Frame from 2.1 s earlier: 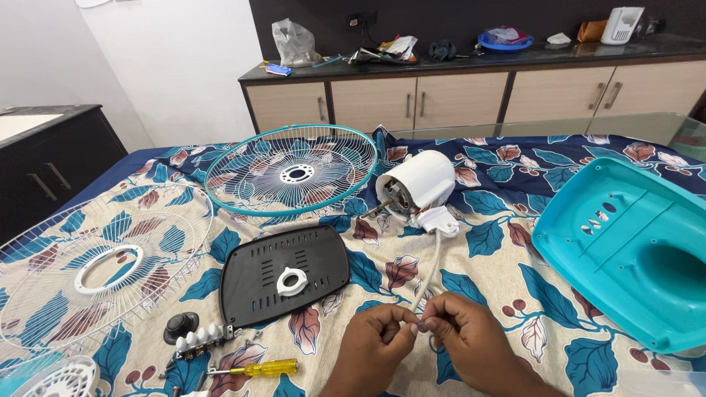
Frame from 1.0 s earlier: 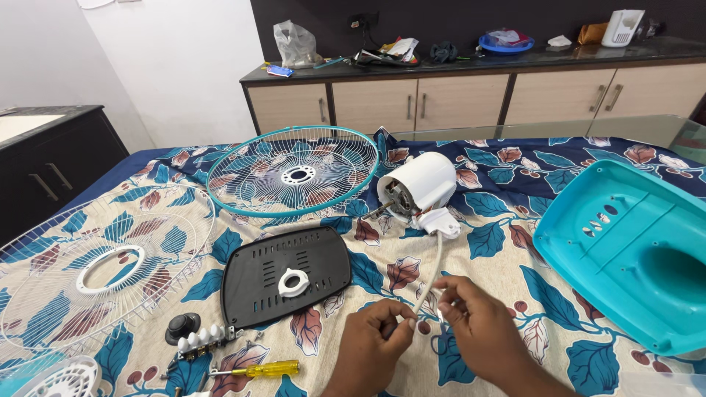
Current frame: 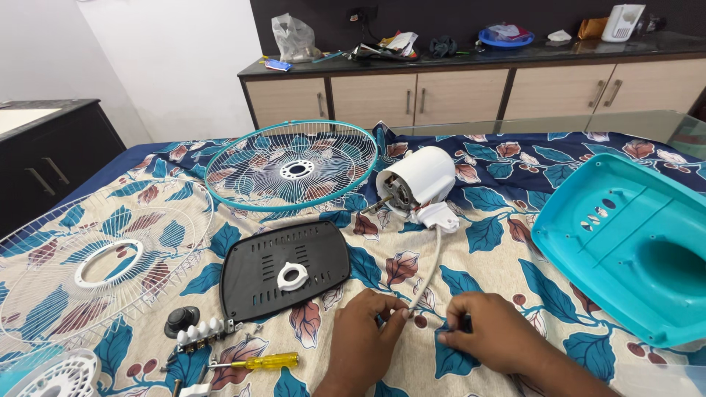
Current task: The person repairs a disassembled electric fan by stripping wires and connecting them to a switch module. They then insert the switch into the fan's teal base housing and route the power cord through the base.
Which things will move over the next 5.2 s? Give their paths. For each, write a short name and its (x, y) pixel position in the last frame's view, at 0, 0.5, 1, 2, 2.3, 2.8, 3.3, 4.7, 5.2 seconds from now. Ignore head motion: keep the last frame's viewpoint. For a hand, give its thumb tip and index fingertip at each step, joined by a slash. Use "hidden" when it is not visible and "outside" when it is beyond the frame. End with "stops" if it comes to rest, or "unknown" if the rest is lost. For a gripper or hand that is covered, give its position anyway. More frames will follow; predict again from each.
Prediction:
small blue-handled scissors: hidden (439, 312) (420, 334) (418, 328) (416, 325) (418, 326) (419, 328) (414, 330) (421, 317)
right hand: (442, 343)/(457, 336) (428, 327)/(434, 322) (434, 307)/(418, 322) (417, 350)/(412, 331) (418, 346)/(412, 334) (420, 350)/(417, 337) (424, 324)/(407, 338) (411, 343)/(412, 358) (422, 348)/(412, 311)

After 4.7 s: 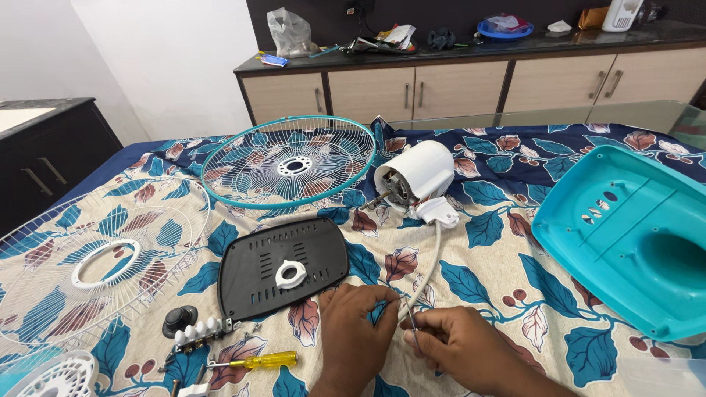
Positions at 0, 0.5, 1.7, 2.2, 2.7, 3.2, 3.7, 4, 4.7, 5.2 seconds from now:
small blue-handled scissors: (414, 324) (420, 312) (420, 315) (418, 317) (416, 319) (414, 318) (415, 320) (415, 328) (417, 328) (419, 321)
right hand: (410, 338)/(412, 352) (421, 342)/(411, 305) (418, 345)/(412, 318) (416, 342)/(411, 314) (414, 340)/(416, 317) (413, 345)/(421, 330) (415, 343)/(419, 331) (416, 341)/(416, 352) (420, 328)/(399, 342) (423, 347)/(416, 328)

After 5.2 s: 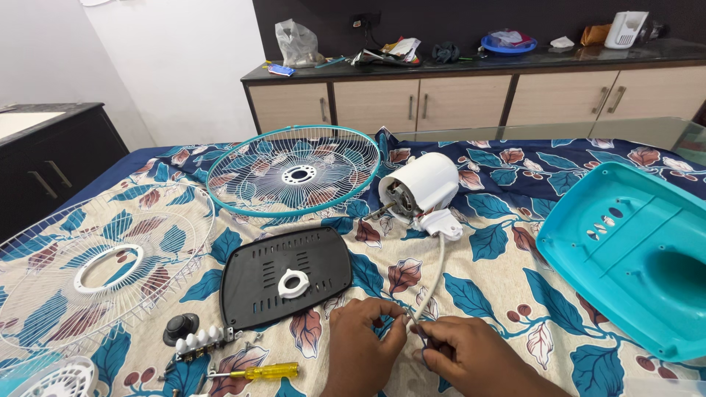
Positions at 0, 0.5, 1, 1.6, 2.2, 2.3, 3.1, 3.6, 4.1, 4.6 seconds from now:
small blue-handled scissors: (421, 333) (421, 332) (419, 337) (419, 336) (419, 335) (423, 331) (450, 309) (430, 321) (419, 336) (415, 338)
left hand: (404, 323)/(399, 315) (406, 322)/(399, 318) (401, 321)/(398, 317) (394, 320)/(392, 323) (397, 316)/(394, 317) (400, 316)/(396, 314) (353, 324)/(364, 297) (390, 336)/(392, 335) (397, 327)/(394, 323) (398, 327)/(391, 326)
right hand: (425, 359)/(418, 339) (425, 356)/(416, 332) (421, 359)/(416, 337) (402, 363)/(389, 353) (412, 349)/(408, 344) (417, 347)/(410, 333) (471, 328)/(451, 298) (435, 345)/(426, 312) (425, 360)/(417, 333) (421, 362)/(415, 334)

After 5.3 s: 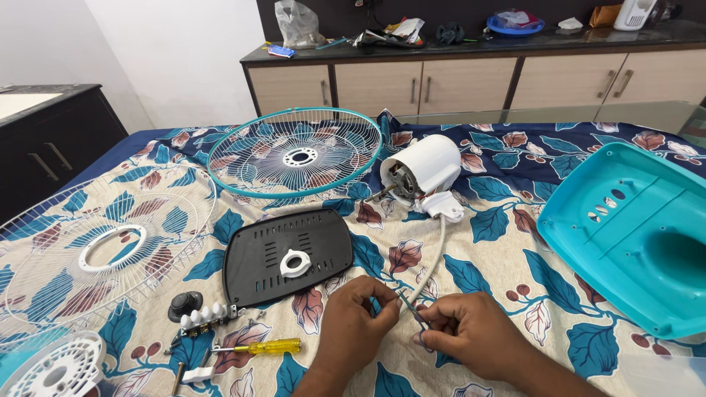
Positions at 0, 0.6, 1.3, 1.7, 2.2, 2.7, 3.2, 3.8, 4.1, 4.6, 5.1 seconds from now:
right hand: (421, 340)/(419, 321) (414, 344)/(421, 328) (423, 346)/(426, 334) (417, 344)/(425, 333) (423, 344)/(428, 335) (416, 344)/(423, 335) (424, 344)/(429, 333) (425, 345)/(425, 332) (426, 345)/(427, 333) (425, 347)/(429, 334) (424, 349)/(434, 334)

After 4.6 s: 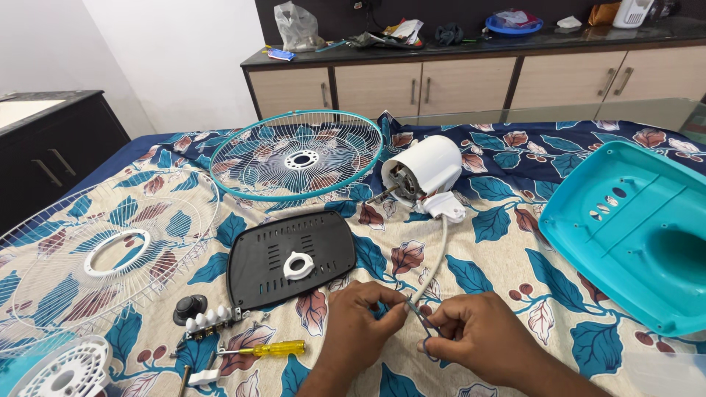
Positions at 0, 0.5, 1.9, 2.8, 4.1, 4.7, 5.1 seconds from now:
left hand: (404, 309)/(403, 305) (405, 311)/(404, 308) (404, 302)/(403, 307) (418, 325)/(413, 327) (403, 315)/(400, 309) (372, 281)/(373, 282) (393, 363)/(405, 325)
right hand: (427, 347)/(432, 334) (426, 348)/(436, 333) (438, 337)/(438, 322) (450, 303)/(446, 295) (454, 311)/(465, 285) (404, 355)/(404, 339) (423, 338)/(412, 325)

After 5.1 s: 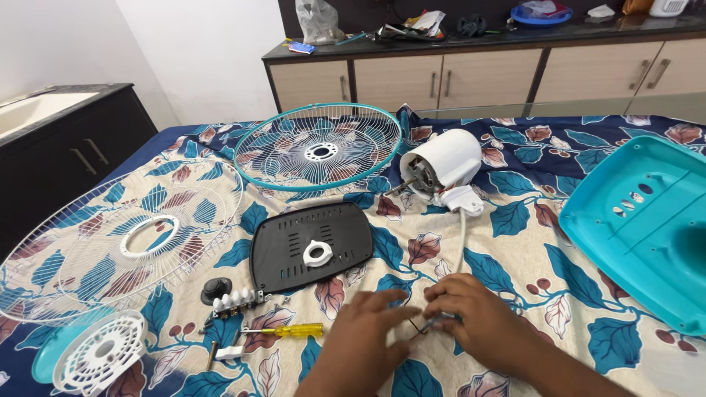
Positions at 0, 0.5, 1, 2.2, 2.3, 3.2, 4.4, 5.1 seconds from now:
white motor cable with wire ends: (459, 262) (441, 285) (428, 294) (428, 268) (429, 268) (469, 265) (473, 274) (469, 272)
switch module with white buttons: (237, 302) (237, 302) (237, 302) (231, 302) (230, 303) (395, 277) (401, 313) (405, 304)
left hand: (407, 350)/(420, 314) (403, 346)/(403, 334) (378, 359)/(379, 348) (225, 321)/(219, 286) (219, 313)/(222, 294) (398, 275)/(390, 281) (410, 300)/(410, 296) (421, 304)/(422, 301)
right hand: (437, 328)/(426, 315) (431, 303)/(443, 277) (426, 324)/(435, 306) (364, 324)/(366, 312) (368, 323)/(369, 313) (449, 303)/(435, 288) (448, 319)/(440, 315) (428, 322)/(426, 305)

